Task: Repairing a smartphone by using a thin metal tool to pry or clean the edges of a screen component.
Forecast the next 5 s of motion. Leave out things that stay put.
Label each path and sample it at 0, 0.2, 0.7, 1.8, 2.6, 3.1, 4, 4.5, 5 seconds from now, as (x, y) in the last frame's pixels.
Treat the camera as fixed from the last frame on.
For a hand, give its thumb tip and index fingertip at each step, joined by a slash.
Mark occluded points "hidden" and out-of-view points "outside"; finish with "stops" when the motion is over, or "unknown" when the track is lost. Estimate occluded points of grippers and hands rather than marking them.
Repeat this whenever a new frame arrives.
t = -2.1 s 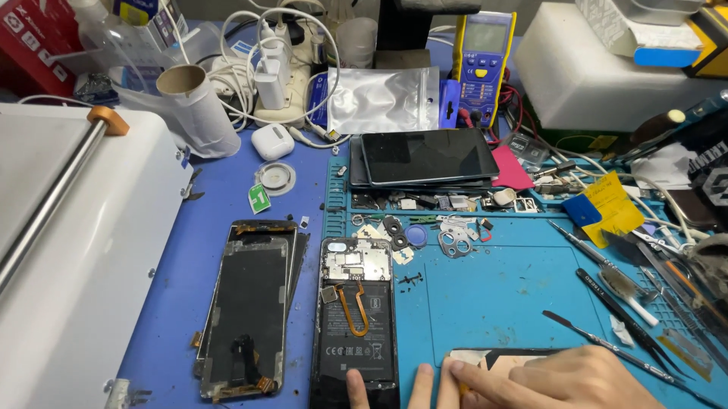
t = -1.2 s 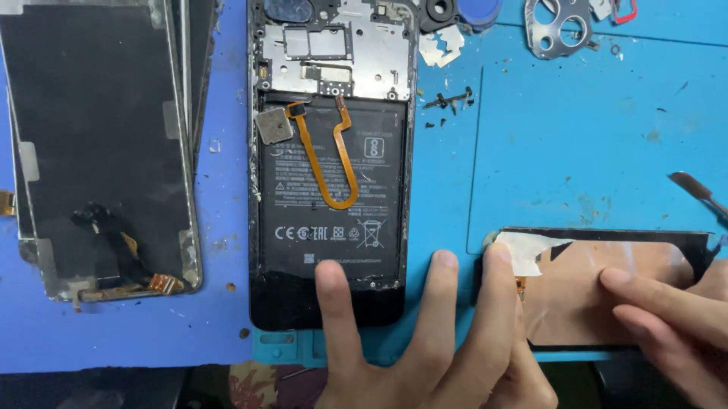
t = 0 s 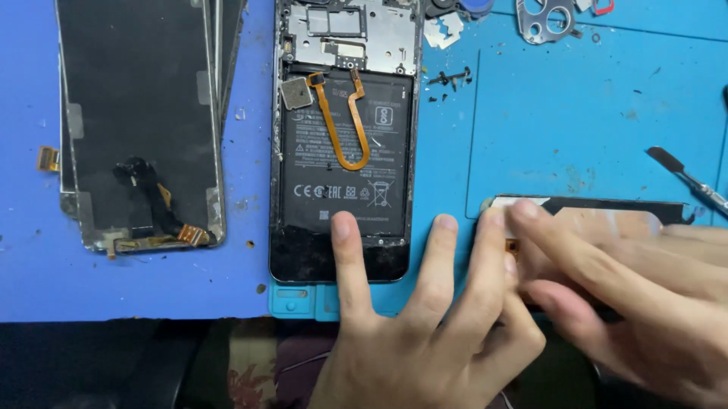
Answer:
phone screen panel with copper backing: (591, 236) (592, 241) (578, 245) (578, 260) (720, 209) (696, 295) (586, 200) (566, 207) (538, 201)
thin metal pry tool: (712, 198) (712, 198) (712, 198) (712, 198) (712, 198) (712, 198) outside outside outside
left hand: (510, 291)/(496, 286) (516, 286)/(500, 279) (514, 335)/(504, 283) (498, 336)/(494, 285) outside/(562, 262) (668, 295)/(695, 208) (646, 247)/(639, 167) (683, 235)/(677, 210) (665, 231)/(670, 206)
right hand: (560, 276)/(541, 188) (549, 291)/(508, 213) (536, 293)/(507, 206) (566, 300)/(586, 163) outside (699, 336)/(695, 310) unknown

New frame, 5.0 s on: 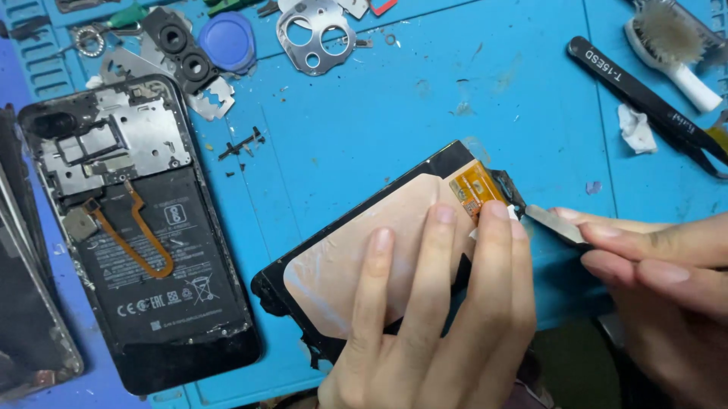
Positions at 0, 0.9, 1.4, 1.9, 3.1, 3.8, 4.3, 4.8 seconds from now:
thin metal pry tool: (637, 265) (627, 272) (626, 273) (618, 271) (616, 282) (611, 279) (618, 276) (605, 276)
left hand: (522, 256)/(521, 225) (521, 282)/(508, 251) (519, 281)/(513, 244) (519, 277)/(513, 241) (520, 271)/(513, 240) (517, 270)/(509, 242) (514, 270)/(508, 244) (521, 274)/(512, 240)
right hand: (594, 279)/(648, 270) (593, 265)/(631, 268) (599, 286)/(639, 282) (594, 323)/(628, 293) (598, 285)/(658, 301) (613, 315)/(648, 293) (622, 313)/(633, 283) (623, 320)/(581, 252)

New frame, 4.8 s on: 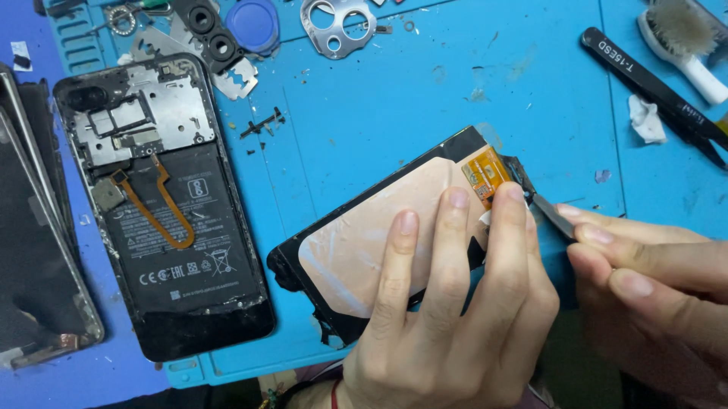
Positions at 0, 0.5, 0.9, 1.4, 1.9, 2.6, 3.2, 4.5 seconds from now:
thin metal pry tool: (611, 270) (618, 272) (651, 256) (640, 249) (629, 255) (634, 262) (640, 258) (638, 257)
left hand: (531, 256)/(523, 226) (533, 238)/(529, 223) (538, 229)/(526, 242) (527, 263)/(528, 227) (519, 256)/(525, 218) (520, 261)/(524, 219) (521, 256)/(523, 217) (524, 271)/(526, 219)
right hand: (627, 314)/(587, 246) (642, 310)/(591, 251) (626, 243)/(630, 250) (602, 228)/(591, 224) (602, 237)/(592, 240) (598, 226)/(590, 228) (609, 222)/(599, 226) (591, 219)/(581, 222)

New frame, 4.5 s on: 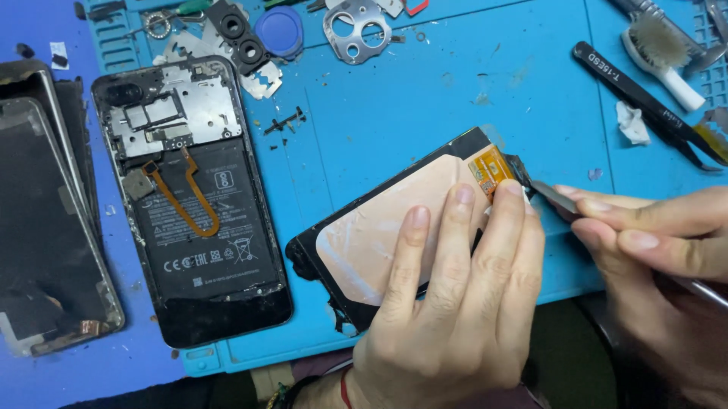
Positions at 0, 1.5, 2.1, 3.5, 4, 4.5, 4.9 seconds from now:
thin metal pry tool: (631, 245) (625, 246) (629, 249) (633, 254) (627, 248) (631, 260) (624, 240)
right hand: (588, 211)/(579, 214) (585, 210)/(578, 205) (578, 210)/(578, 213) (575, 208)/(578, 217) (575, 214)/(580, 222) (572, 213)/(581, 228) (568, 209)/(592, 226)

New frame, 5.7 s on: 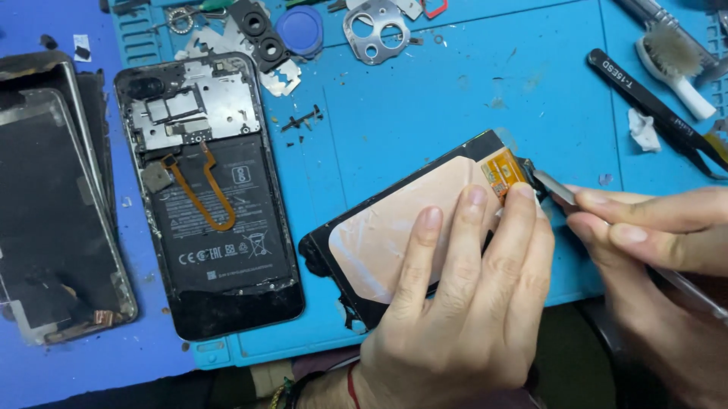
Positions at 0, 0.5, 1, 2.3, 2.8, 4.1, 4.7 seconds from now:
thin metal pry tool: (635, 252) (635, 256) (640, 251) (632, 247) (637, 252) (652, 252) (651, 266)
right hand: (583, 213)/(599, 230) (581, 214)/(595, 229) (572, 209)/(595, 225) (579, 207)/(588, 212) (580, 209)/(593, 218) (576, 199)/(611, 225) (568, 214)/(620, 236)

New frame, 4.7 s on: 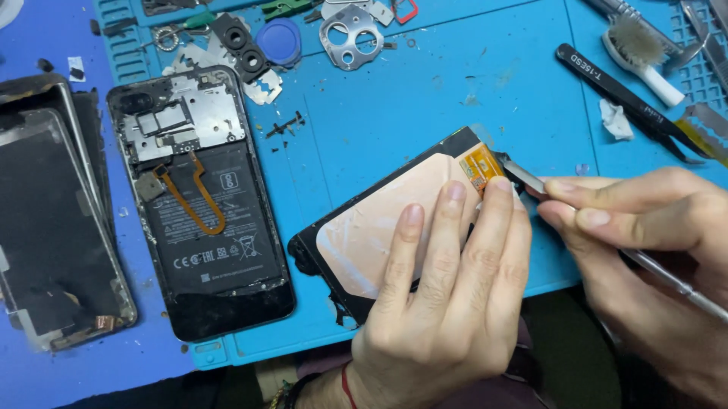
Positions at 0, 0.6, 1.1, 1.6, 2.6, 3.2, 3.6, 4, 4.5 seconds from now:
phone screen panel with copper backing: (398, 227) (396, 226) (412, 221) (422, 211) (415, 232) (428, 233) (431, 227) (445, 242) (430, 235)
thin metal pry tool: (623, 249) (617, 242) (681, 192) (666, 191) (655, 180) (658, 184) (656, 182) (671, 186) (664, 192)
left hand: (520, 245)/(519, 198) (517, 240)/(518, 198) (527, 224)/(534, 195) (530, 217)/(536, 187) (448, 273)/(373, 178) (412, 250)/(404, 216) (471, 269)/(408, 175) (517, 312)/(402, 203) (517, 270)/(498, 236)
right hand: (544, 204)/(592, 221) (541, 205)/(583, 218) (656, 191)/(659, 189) (672, 178)/(645, 171) (682, 166)/(643, 164) (674, 163)/(642, 165) (679, 163)/(644, 165) (676, 169)/(645, 166) (688, 183)/(662, 170)

